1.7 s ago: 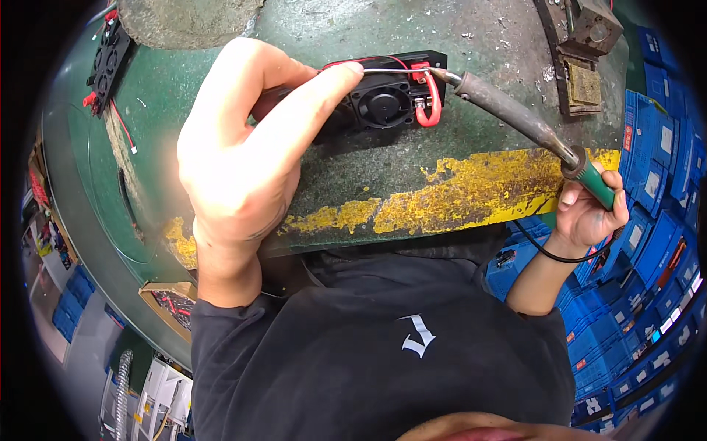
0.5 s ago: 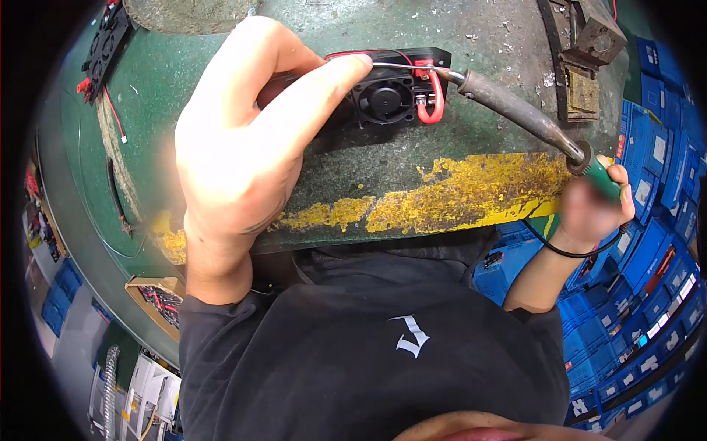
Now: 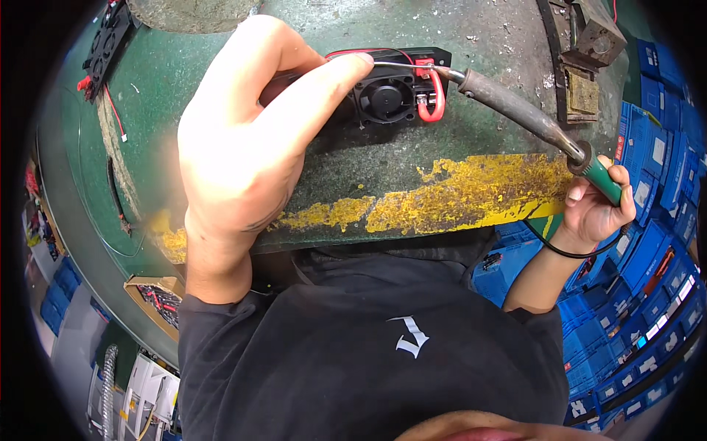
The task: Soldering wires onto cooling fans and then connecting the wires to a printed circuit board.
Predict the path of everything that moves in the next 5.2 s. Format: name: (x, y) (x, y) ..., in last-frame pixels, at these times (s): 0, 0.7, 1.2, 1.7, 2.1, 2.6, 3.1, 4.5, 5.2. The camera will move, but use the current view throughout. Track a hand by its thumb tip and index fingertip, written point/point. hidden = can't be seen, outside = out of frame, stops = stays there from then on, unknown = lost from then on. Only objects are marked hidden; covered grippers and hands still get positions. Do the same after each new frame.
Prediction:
soldering iron with green handle: (536, 123) (537, 121) (538, 120) (538, 120) (539, 119) (538, 120) (547, 121) (555, 119) (559, 115)
silver solder wire: (389, 64) (389, 62) (389, 64) (391, 64) (392, 65) (392, 62) (383, 58) (330, 85) (358, 138)
black dual-fan panel with thick red wire loop: (361, 96) (361, 96) (361, 96) (361, 96) (361, 96) (361, 96) (361, 96) (362, 57) (390, 111)
left hand: (321, 101)/(360, 53) (335, 100)/(378, 48) (330, 103)/(381, 49) (334, 99)/(381, 50) (332, 106)/(382, 50) (330, 102)/(383, 51) (308, 82)/(349, 48) (315, 68)/(321, 16) (344, 117)/(341, 64)
right hand: (631, 195)/(614, 168) (634, 195)/(616, 166) (634, 194)/(616, 167) (634, 194)/(617, 165) (633, 193)/(616, 165) (633, 194)/(616, 165) (635, 198)/(620, 171) (600, 214)/(594, 181) (601, 210)/(594, 177)

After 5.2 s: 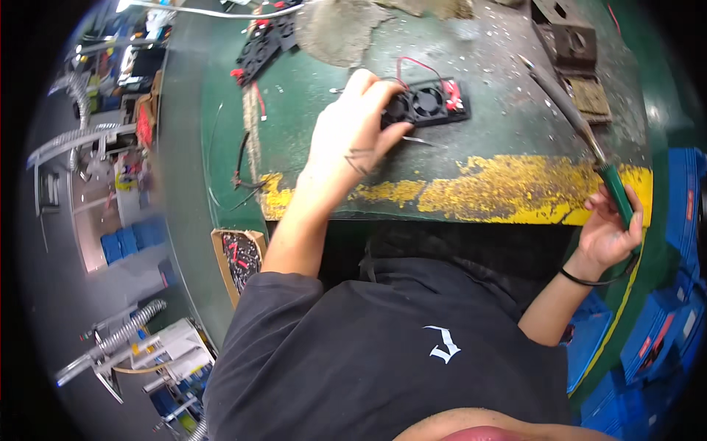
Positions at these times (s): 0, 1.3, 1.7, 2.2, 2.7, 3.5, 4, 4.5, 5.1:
soldering iron with green handle: (582, 130) (581, 128) (583, 129) (585, 124) (585, 126) (577, 122) (584, 122) (588, 120) (619, 133)
silver solder wire: (411, 139) (249, 96) (240, 76) (273, 96) (265, 98) (341, 106) (402, 119) (398, 125) (346, 123)
black dual-fan panel with thick red wire loop: (411, 105) (214, 88) (224, 68) (219, 71) (221, 79) stops
black dual-fan panel with thin leads: (260, 51) (260, 51) (260, 51) (260, 51) (258, 73) (302, 117) (412, 119) (394, 120) (392, 123)
left hand: (403, 126)/(398, 92) (225, 98)/(213, 111) (223, 74)/(213, 86) (242, 93)/(232, 66) (248, 87)/(237, 74) (288, 116)/(309, 112) (409, 111)/(399, 121) (372, 102)/(373, 81) (384, 243)/(397, 239)
right hand: (640, 220)/(626, 184) (637, 205)/(621, 173) (637, 206)/(622, 174) (639, 208)/(625, 176) (639, 210)/(624, 176) (636, 206)/(620, 172) (638, 202)/(621, 167) (640, 197)/(622, 162) (658, 220)/(647, 182)

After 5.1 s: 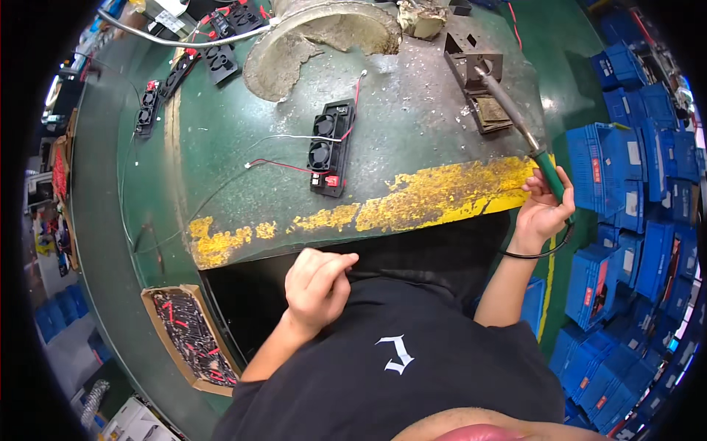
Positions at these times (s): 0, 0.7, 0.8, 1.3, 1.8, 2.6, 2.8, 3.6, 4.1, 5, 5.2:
soldering iron with green handle: (525, 132) (525, 107) (527, 109) (539, 114) (576, 126) (552, 87) (544, 70) (533, 51) (531, 51) (523, 71) (528, 81)
black dual-fan panel wired to circuit board: hidden (119, 175) (119, 175) (119, 175) (119, 175) (121, 176) (120, 182) (109, 185) (98, 231) (40, 237) hidden
green circuit board: hidden (128, 126) (128, 126) (128, 126) (128, 126) (128, 131) (125, 133) (121, 142) (112, 194) (77, 259) (64, 273)
left hand: (336, 265)/(350, 256) (325, 258)/(334, 245) (318, 256)/(325, 244) (208, 224)/(201, 207) (123, 184)/(128, 191) (125, 176)/(127, 179) (124, 181)/(126, 181) (117, 184)/(117, 193) (106, 233)/(105, 242) (44, 257)/(38, 248) unknown
right hand: (571, 189)/(555, 164) (576, 163)/(562, 141) (574, 163)/(559, 139) (585, 191)/(572, 162) (614, 215)/(603, 178) (608, 170)/(589, 135) (607, 150)/(584, 115) (608, 133)/(583, 98) (606, 128)/(578, 95) (591, 136)/(565, 108) (594, 151)/(570, 123)

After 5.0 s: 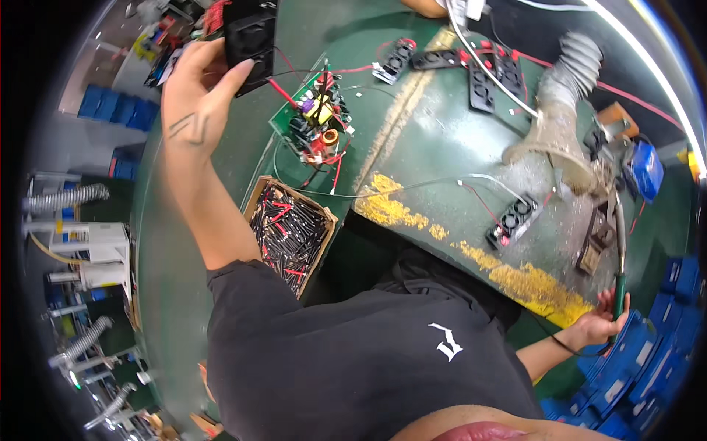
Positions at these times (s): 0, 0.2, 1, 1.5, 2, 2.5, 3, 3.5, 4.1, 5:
soldering iron with green handle: (621, 256) (619, 263) (613, 303) (612, 330) (610, 336) (611, 329) (613, 325) (615, 324) (620, 317) (621, 310)
black dual-fan panel with thin leads: (513, 222) (513, 222) (513, 222) (513, 222) (513, 222) (513, 222) (513, 222) (507, 216) (496, 210) (416, 80)
black dual-fan panel wired to circuit board: (250, 42) (277, 39) (547, 194) (633, 269) (589, 222) (581, 214) (576, 208) stops
green circuit board: (315, 118) (363, 138) (523, 259) (580, 317) (543, 255) (531, 252) stops
left hand: (246, 64)/(236, 46) (270, 85)/(261, 50) (510, 227)/(545, 199) (633, 299)/(641, 274) (585, 227)/(597, 222) (579, 210)/(593, 210) (483, 206)/(492, 183) (492, 243)/(487, 208) (485, 233)/(497, 192) (421, 104)/(394, 81)
right hand: (626, 315)/(625, 291) (621, 324)/(621, 300) (606, 362)/(610, 338) (597, 381)/(604, 360) (596, 386)/(602, 366) (599, 380)/(604, 359) (603, 376)/(606, 356) (603, 377)/(608, 357) (609, 375)/(614, 353) (612, 367)/(616, 345)

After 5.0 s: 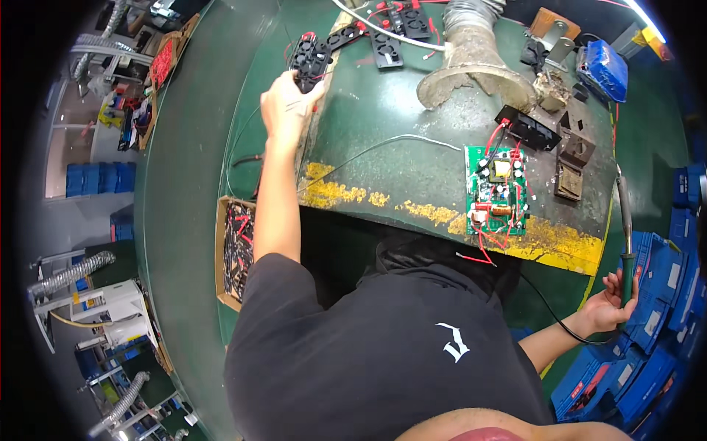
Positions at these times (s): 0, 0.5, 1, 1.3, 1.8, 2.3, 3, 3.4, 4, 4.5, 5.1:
soldering iron with green handle: (627, 232) (620, 242) (611, 230) (613, 235) (617, 273) (586, 229) (525, 192) (515, 188) stops
silver solder wire: (387, 141) (455, 140) (462, 170) (514, 154) (471, 147) (424, 143) (448, 126) (450, 129) stops
black dual-fan panel with thin leads: (315, 64) (330, 55) stops
black dual-fan panel wired to circuit board: (528, 128) (528, 128) (528, 128) (528, 128) (501, 124) (433, 121) stops
green circuit board: (496, 191) (496, 191) (496, 191) (493, 191) (476, 184) (407, 193) (434, 193) stops
left hand: (324, 83)/(297, 74) (434, 152)/(436, 133) (443, 176)/(443, 159) (490, 150)/(482, 135) (455, 142)/(461, 135) (396, 160)/(402, 150) (423, 137)/(433, 124) (430, 149)/(435, 138) (431, 152)/(440, 141) stops
right hand: (634, 301)/(633, 274) (623, 308)/(624, 284) (623, 296)/(621, 269) (624, 305)/(623, 277) (614, 341)/(617, 316) (610, 306)/(605, 276) (577, 235)/(561, 213) (573, 223)/(554, 205) stops

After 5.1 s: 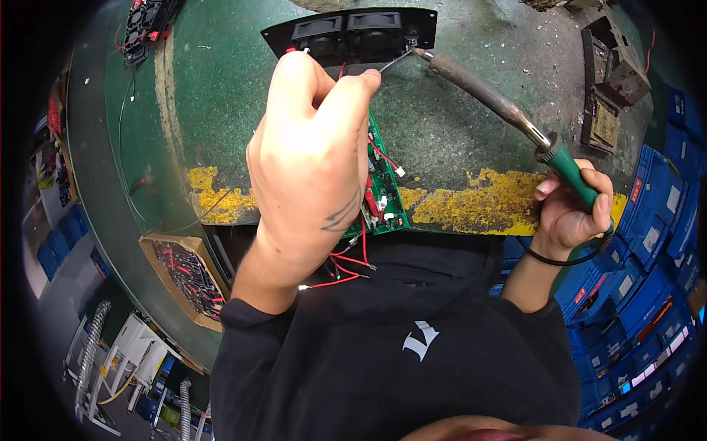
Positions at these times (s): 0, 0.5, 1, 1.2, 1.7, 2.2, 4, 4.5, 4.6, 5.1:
soldering iron with green handle: (521, 122) (521, 122) (522, 121) (520, 120) (533, 122) (537, 111) (542, 159) (545, 163) (544, 166) (552, 166)
silver solder wire: (390, 64) (390, 65) (386, 65) (383, 66) (378, 103) (191, 246) stops
black dual-fan panel wired to circuit board: (349, 36) (349, 36) (349, 36) (349, 36) (349, 36) (349, 36) (351, 60) (362, 61) (351, 58) (227, 57)
left hand: (361, 97)/(364, 86) (361, 94)/(368, 78) (365, 97)/(360, 89) (364, 94)/(360, 92) (346, 134)/(354, 117) (179, 196)/(174, 177) (365, 120)/(362, 108) (367, 110)/(363, 98) (357, 111)/(350, 100) (261, 105)/(248, 88)
right hand: (608, 204)/(587, 166) (607, 204)/(586, 166) (608, 205)/(588, 165) (607, 203)/(586, 166) (613, 207)/(594, 170) (616, 205)/(599, 169) (597, 254)/(588, 218) (598, 259)/(590, 226) (599, 262)/(590, 228) (603, 268)/(597, 235)

